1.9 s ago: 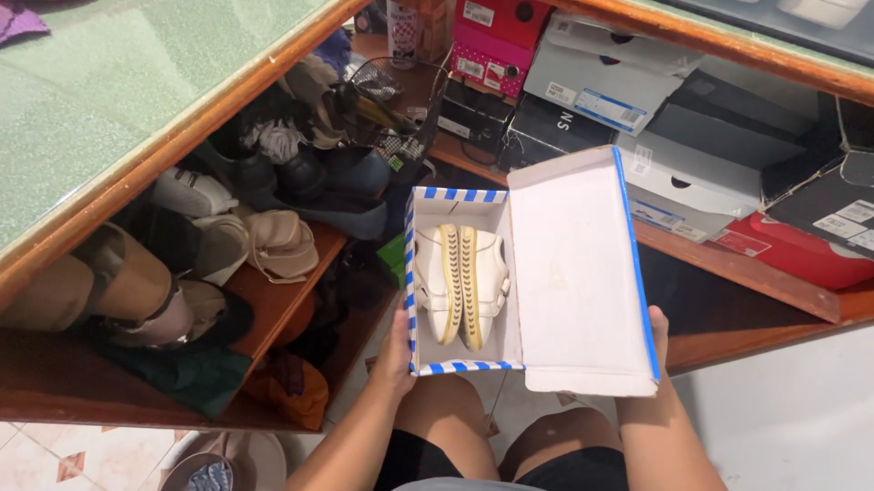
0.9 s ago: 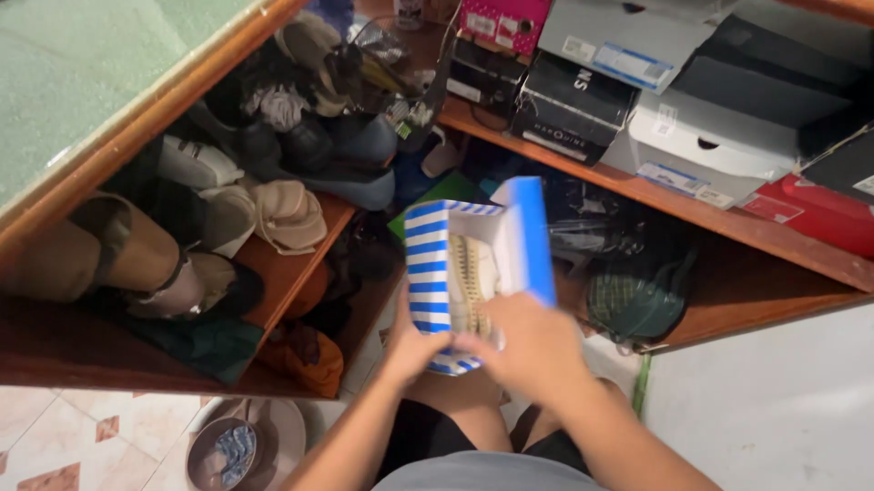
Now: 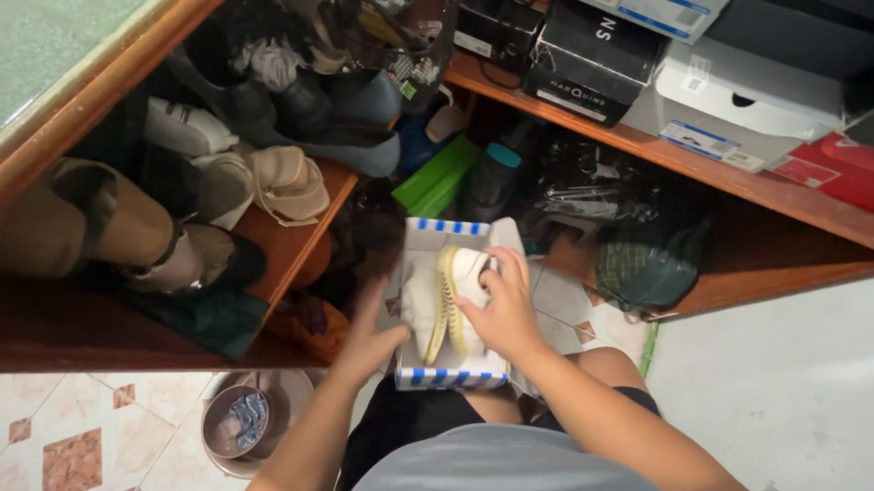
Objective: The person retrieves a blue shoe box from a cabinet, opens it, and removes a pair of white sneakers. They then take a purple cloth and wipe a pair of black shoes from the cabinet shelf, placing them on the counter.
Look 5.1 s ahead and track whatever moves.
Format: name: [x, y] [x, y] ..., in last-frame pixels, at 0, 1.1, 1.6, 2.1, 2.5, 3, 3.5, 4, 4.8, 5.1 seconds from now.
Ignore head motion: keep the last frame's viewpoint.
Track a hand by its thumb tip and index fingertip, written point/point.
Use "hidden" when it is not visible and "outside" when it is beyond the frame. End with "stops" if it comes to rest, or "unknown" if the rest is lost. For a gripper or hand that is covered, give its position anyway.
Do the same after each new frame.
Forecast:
small white velcro sneaker: [466, 297] [481, 284] [477, 274] [471, 282] [471, 275] [439, 244] [452, 251] [485, 260] [530, 238] [534, 241]
small white velcro sneaker: [425, 308] [425, 308] [425, 308] [425, 308] [425, 308] [425, 308] [425, 308] [425, 308] [425, 308] [451, 282]
left hand: [409, 332]/[396, 285] [462, 300]/[465, 278] [441, 295]/[460, 275] [434, 280]/[443, 280] [428, 279]/[434, 275] [416, 283]/[430, 265] [441, 285]/[442, 259] [478, 320]/[456, 264] [447, 314]/[448, 286] [436, 327]/[439, 287]
right hand: [460, 303]/[478, 282] [477, 284]/[487, 259] [471, 319]/[468, 310] [459, 323]/[461, 319] [459, 319]/[461, 319] [480, 279]/[490, 242] [463, 293]/[489, 234] [490, 290]/[474, 267] [524, 271]/[519, 242] [520, 277]/[525, 244]

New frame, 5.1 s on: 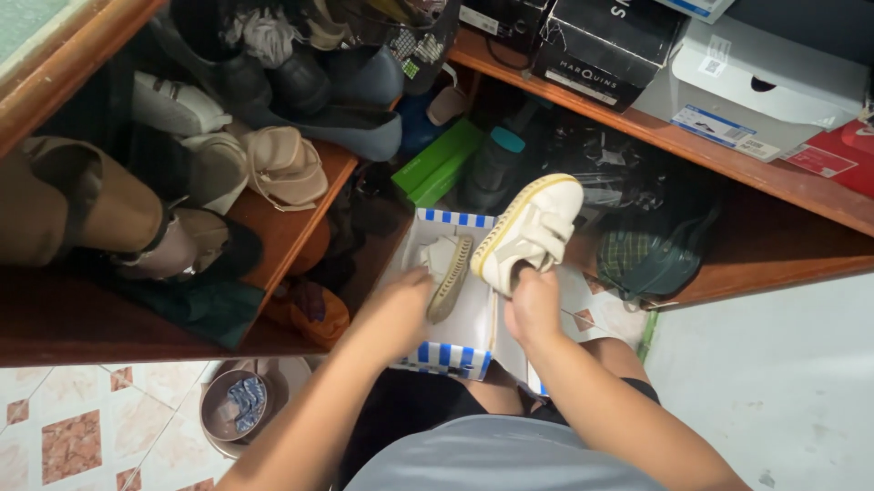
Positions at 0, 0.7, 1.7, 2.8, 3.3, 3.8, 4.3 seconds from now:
small white velcro sneaker: [530, 232] [543, 232] [551, 230] [557, 237] [549, 233] [509, 237] [438, 250]
small white velcro sneaker: [445, 273] [466, 254] [477, 286] [479, 272] [477, 241] [467, 255] [469, 227]
left hand: [429, 319]/[432, 278] [443, 295]/[441, 237] [475, 323]/[464, 255] [466, 311]/[451, 266] [467, 280]/[463, 234] [465, 254]/[462, 231] [419, 230]/[431, 226]
right hand: [515, 268]/[521, 233] [546, 252]/[533, 233] [556, 246]/[534, 225] [564, 249]/[541, 224] [558, 246]/[534, 223] [519, 259]/[502, 245] [480, 237]/[498, 178]

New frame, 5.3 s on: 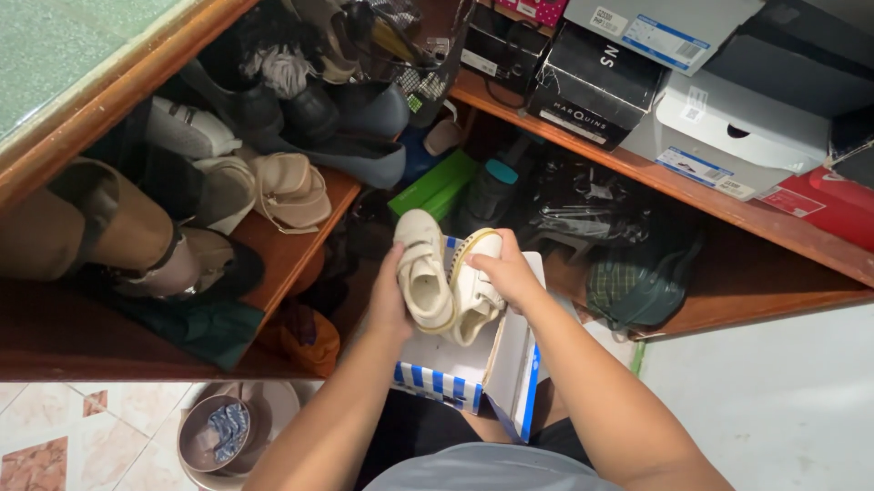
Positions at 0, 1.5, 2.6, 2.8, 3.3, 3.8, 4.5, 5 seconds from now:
small white velcro sneaker: [423, 270] [423, 272] [413, 264] [416, 263] [415, 277] [425, 279] [447, 294] [543, 258]
small white velcro sneaker: [477, 286] [481, 284] [478, 267] [479, 267] [489, 264] [494, 263] [487, 289] [477, 335]
left hand: [400, 245]/[430, 241] [400, 241]/[434, 239] [378, 247]/[406, 233] [390, 250]/[401, 229] [395, 253]/[401, 227] [410, 260]/[415, 229] [450, 283]/[436, 251] [429, 293]/[423, 272]
right hand: [468, 257]/[481, 237] [488, 245]/[475, 239] [488, 250]/[501, 215] [478, 259]/[504, 216] [511, 239]/[498, 226] [523, 236]/[493, 231] [490, 257]/[502, 237] [485, 293]/[494, 290]

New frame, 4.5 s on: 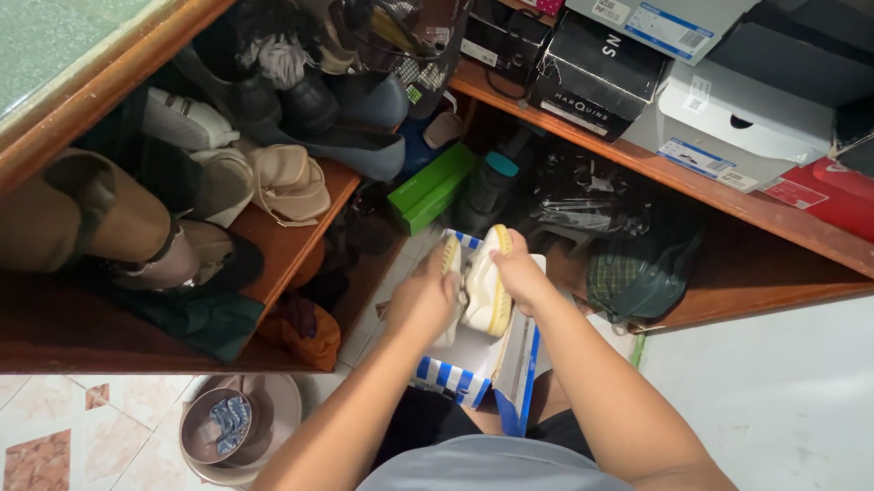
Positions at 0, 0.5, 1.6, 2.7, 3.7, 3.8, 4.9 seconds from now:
blue and white striped shoe box: [471, 334] [471, 334] [600, 247] [541, 234] [387, 6] outside outside
small white velcro sneaker: [448, 284] [545, 247] [545, 247] [545, 247] hidden hidden hidden
small white velcro sneaker: [488, 282] [477, 328] [612, 237] [612, 237] hidden hidden hidden
left hand: [451, 276]/[436, 244] [429, 286]/[423, 265] [496, 301]/[504, 218] [478, 280]/[468, 231] [301, 143]/[244, 2] [64, 24]/outside outside
right hand: [491, 250]/[503, 230] [485, 287]/[494, 283] [658, 229]/[625, 220] [581, 271]/[616, 213] [547, 35]/[483, 7] [530, 34]/[474, 11] [418, 169]/[412, 154]

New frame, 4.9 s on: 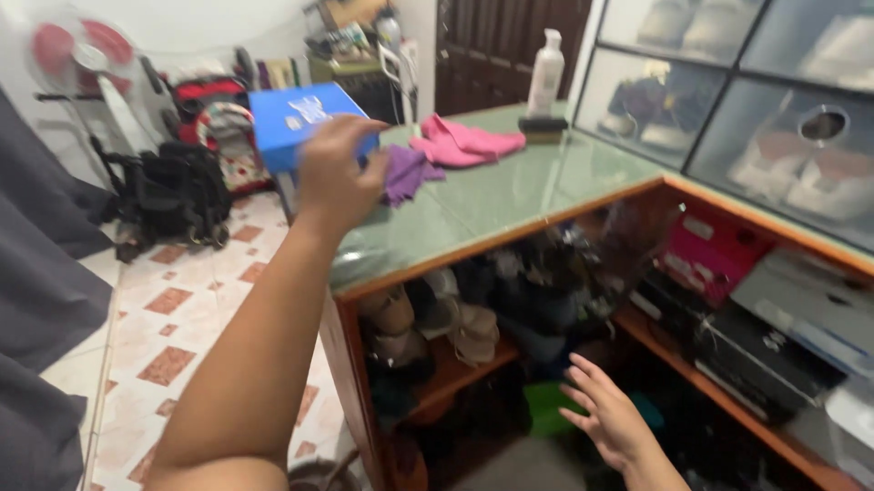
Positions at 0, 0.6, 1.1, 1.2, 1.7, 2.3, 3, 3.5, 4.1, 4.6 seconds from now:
purple cloth: [407, 172] [442, 203] [622, 273] [565, 392] [642, 407] [646, 477] [637, 484] [610, 473] outside outside
black loafer: hidden hidden hidden hidden hidden hidden hidden [506, 283] [634, 387] [678, 444]
black loafer: hidden hidden hidden hidden hidden hidden hidden [539, 283] [694, 382] [753, 443]
left hand: [381, 153]/[375, 131] [425, 173]/[417, 172] [607, 274]/[615, 280] [658, 387]/[650, 361] [553, 311]/[543, 289] [510, 240]/[499, 223] [510, 303]/[506, 284] [543, 326]/[538, 316] outside/[685, 484] outside
right hand: [581, 371]/[575, 359] [601, 416]/[593, 405] [627, 378]/[582, 355] [642, 379]/[591, 348] [644, 394]/[631, 389] [666, 454]/[642, 453] [648, 466]/[634, 454] [620, 457]/[606, 446] outside/[821, 471] outside

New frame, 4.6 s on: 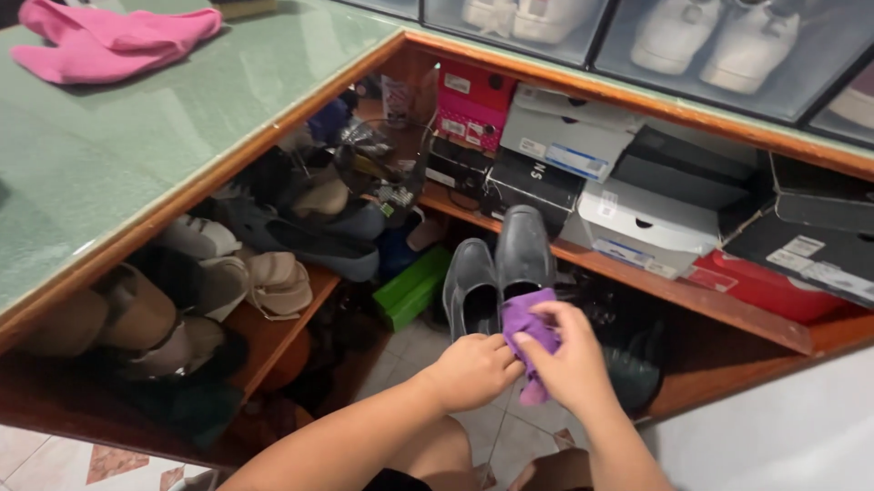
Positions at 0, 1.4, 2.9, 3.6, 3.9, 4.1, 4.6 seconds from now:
purple cloth: [530, 338] [458, 323] [408, 288] [436, 280] [471, 284] [430, 272] [484, 284]
black loafer: [471, 289] [420, 275] [255, 247] stops
black loafer: [524, 259] [493, 257] [435, 270] [460, 278] [493, 274] [518, 297] [535, 346]
left hand: [507, 378]/[511, 370] [465, 380]/[464, 339] [407, 265]/[387, 236] [438, 258]/[413, 235] [463, 264]/[441, 230] [450, 272]/[446, 250] [508, 307]/[517, 280]
right hand: [526, 336]/[539, 307] [478, 298]/[462, 287] [448, 336]/[431, 330] [525, 277]/[468, 279] [564, 280]/[487, 262] [588, 299]/[514, 276] [585, 333]/[503, 312]

